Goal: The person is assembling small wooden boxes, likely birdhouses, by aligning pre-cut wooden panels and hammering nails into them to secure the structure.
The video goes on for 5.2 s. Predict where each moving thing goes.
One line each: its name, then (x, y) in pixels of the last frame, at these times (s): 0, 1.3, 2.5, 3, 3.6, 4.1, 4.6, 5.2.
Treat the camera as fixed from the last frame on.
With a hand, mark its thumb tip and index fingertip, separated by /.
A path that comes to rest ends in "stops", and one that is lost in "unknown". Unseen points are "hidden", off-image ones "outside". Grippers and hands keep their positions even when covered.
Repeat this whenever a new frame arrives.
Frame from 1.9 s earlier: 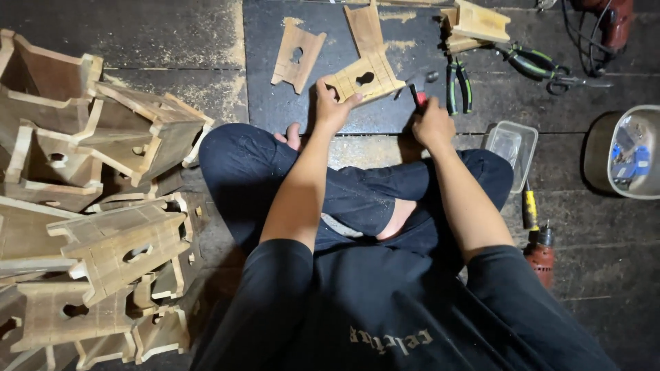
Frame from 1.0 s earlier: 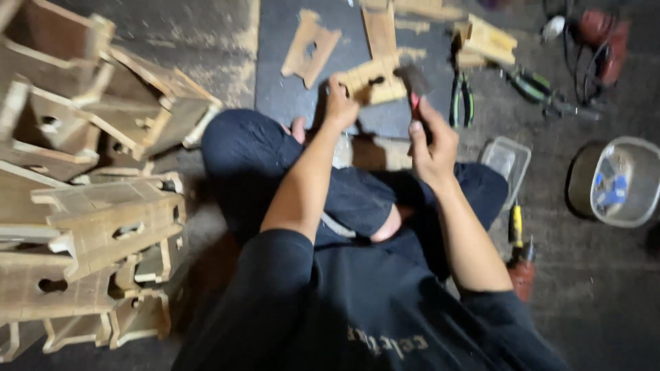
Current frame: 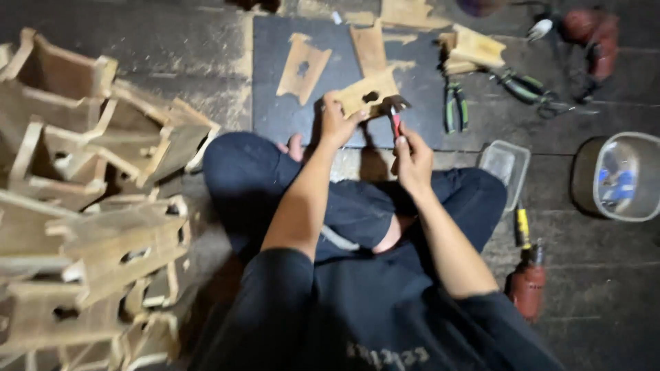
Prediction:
red-handled claw hammer: (396, 120) (433, 112) hidden (429, 143) stops
partly built wooden box with keyhole: (368, 96) (370, 99) (384, 120) (330, 80) (307, 61) (366, 116) (359, 113) (363, 110)
plain wooden panel: (369, 48) (369, 48) (369, 48) (369, 48) (355, 100) (377, 140) (365, 141) (361, 131)
left hand: (368, 113)/(342, 96) (362, 108)/(343, 96) (365, 110)/(355, 77) (348, 93)/(310, 90) (338, 83)/(288, 47) (363, 149)/(372, 102) (365, 137)/(328, 84) (345, 128)/(334, 100)
right hand: (406, 138)/(401, 127) (438, 136)/(437, 117) (410, 120)/(421, 103) (375, 113)/(370, 102) (370, 123)/(375, 107) (370, 139)/(395, 113) (376, 138)/(382, 130) (378, 136)/(385, 127)

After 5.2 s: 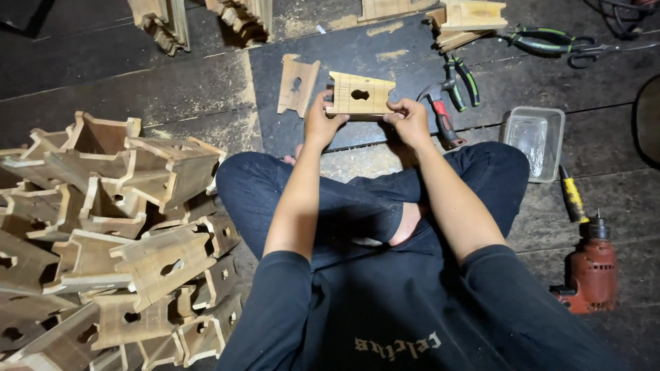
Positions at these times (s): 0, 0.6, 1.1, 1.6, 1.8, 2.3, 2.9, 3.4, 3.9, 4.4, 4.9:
left hand: (347, 118)/(330, 94) (343, 113)/(329, 101) (337, 110)/(330, 99) (332, 108)/(326, 104) (330, 117)/(325, 115) (330, 119)/(323, 118) (330, 120)/(319, 116) (354, 116)/(355, 110) (354, 117)/(356, 111) (357, 118)/(356, 110) (359, 113)/(355, 108)
right hand: (384, 117)/(390, 107) (386, 117)/(384, 108) (388, 110)/(387, 104) (388, 112)/(388, 105) (393, 114)/(395, 101) (387, 116)/(387, 108) (387, 117)/(384, 114) (382, 117)/(382, 113) (385, 116)/(386, 111) (384, 116)/(385, 111) (537, 125)/(538, 128)

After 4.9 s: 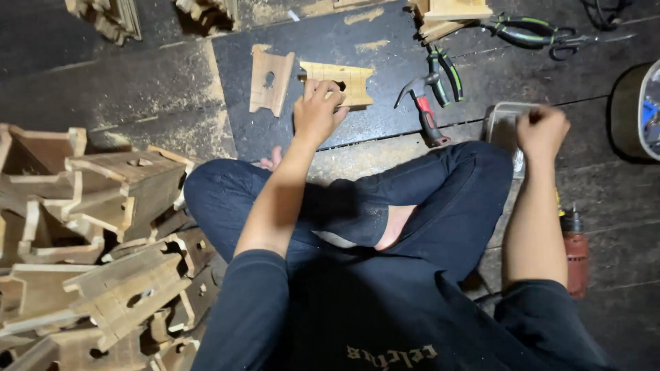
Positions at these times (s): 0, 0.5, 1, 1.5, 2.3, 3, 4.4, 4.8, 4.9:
red-handled claw hammer: (423, 105) (423, 105) (423, 105) (423, 105) (423, 105) (423, 105) (419, 96) (372, 96) (378, 95)
right hand: (528, 116)/(528, 119) (497, 142)/(497, 138) (513, 132)/(510, 124) (388, 90)/(388, 83) (364, 103)/(365, 99) (358, 102)/(358, 98) (420, 116)/(430, 103) (389, 112)/(379, 93) (391, 108)/(382, 93)

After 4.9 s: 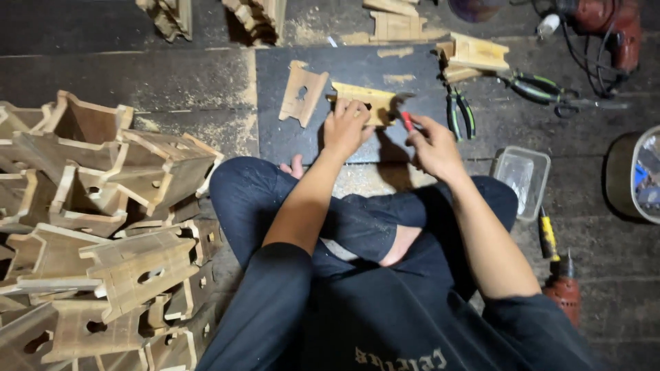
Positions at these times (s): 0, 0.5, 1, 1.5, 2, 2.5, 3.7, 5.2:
red-handled claw hammer: (406, 120) (408, 121) (418, 114) (405, 126) (400, 133) (419, 125) (405, 127) (413, 133)
left hand: (371, 129)/(365, 123) (371, 128)/(364, 122) (370, 127)/(364, 122) (371, 123)/(367, 112) (371, 126)/(367, 118) (372, 126)/(365, 121) (364, 120)/(362, 107) (350, 128)/(342, 122)
right hand: (416, 133)/(408, 119) (415, 138)/(410, 122) (422, 130)/(419, 115) (406, 143)/(405, 127) (403, 150)/(400, 136) (420, 141)/(407, 143) (404, 137)/(401, 128) (503, 169)/(498, 166)

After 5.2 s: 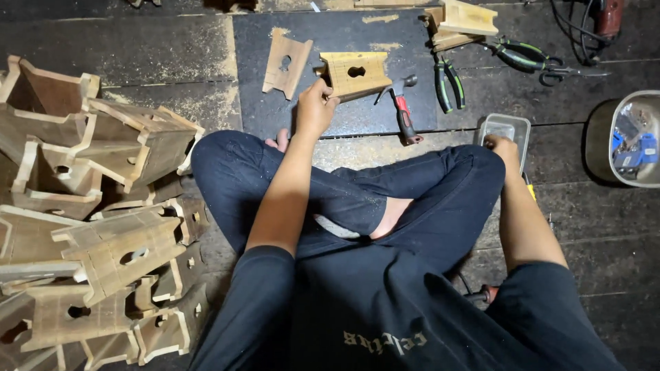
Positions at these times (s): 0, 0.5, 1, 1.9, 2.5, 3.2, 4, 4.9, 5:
plain wooden panel: (361, 94) (362, 91) (357, 78) (359, 88) hidden hidden hidden (358, 92) (358, 93)
left hand: (337, 101)/(329, 94) (334, 97)/(328, 92) (324, 78)/(316, 79) (333, 99)/(326, 96) (333, 104)/(324, 98) (330, 100)/(323, 96) (333, 103)/(327, 97) (325, 90)/(312, 89) (324, 92)/(311, 90)
right hand: (488, 141)/(483, 138) (488, 150)/(485, 145) (498, 154)/(505, 152) (462, 85)/(463, 77) (350, 90)/(347, 88) (358, 76)/(352, 73) (350, 87)/(341, 81) (391, 90)/(397, 68) (393, 85)/(397, 67)

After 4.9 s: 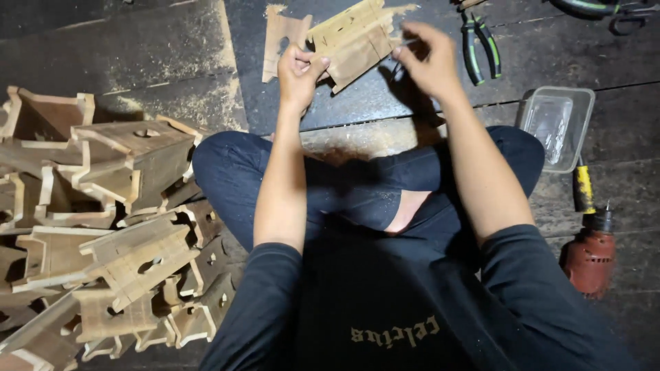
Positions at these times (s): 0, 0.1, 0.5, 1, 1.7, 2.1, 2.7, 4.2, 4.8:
red-handled claw hammer: (415, 67) (415, 67) (415, 67) (421, 68) (385, 59) (370, 70) (375, 67) (418, 82) (424, 93)
partly built wooden box with keyhole: (353, 43) (353, 44) (348, 38) (352, 40) (356, 40) (359, 37) (363, 34) (350, 40) (341, 60)
plain wooden panel: (362, 58) (361, 60) (359, 61) (361, 62) hidden hidden hidden (359, 62) (350, 75)
left hand: (324, 61)/(309, 61) (323, 63)/(308, 62) (327, 67)/(312, 69) (333, 75)/(325, 73) (338, 78)/(330, 73) (340, 76)/(331, 72) (343, 74)/(331, 74) (336, 77)/(334, 45) (320, 72)/(304, 43)
right hand: (398, 54)/(403, 25) (400, 47)/(404, 24) (404, 62)/(414, 43) (425, 81)/(426, 75) (389, 77)/(383, 59) (379, 88)/(371, 70) (383, 91)/(376, 93) (423, 98)/(427, 78) (526, 92)/(536, 75)

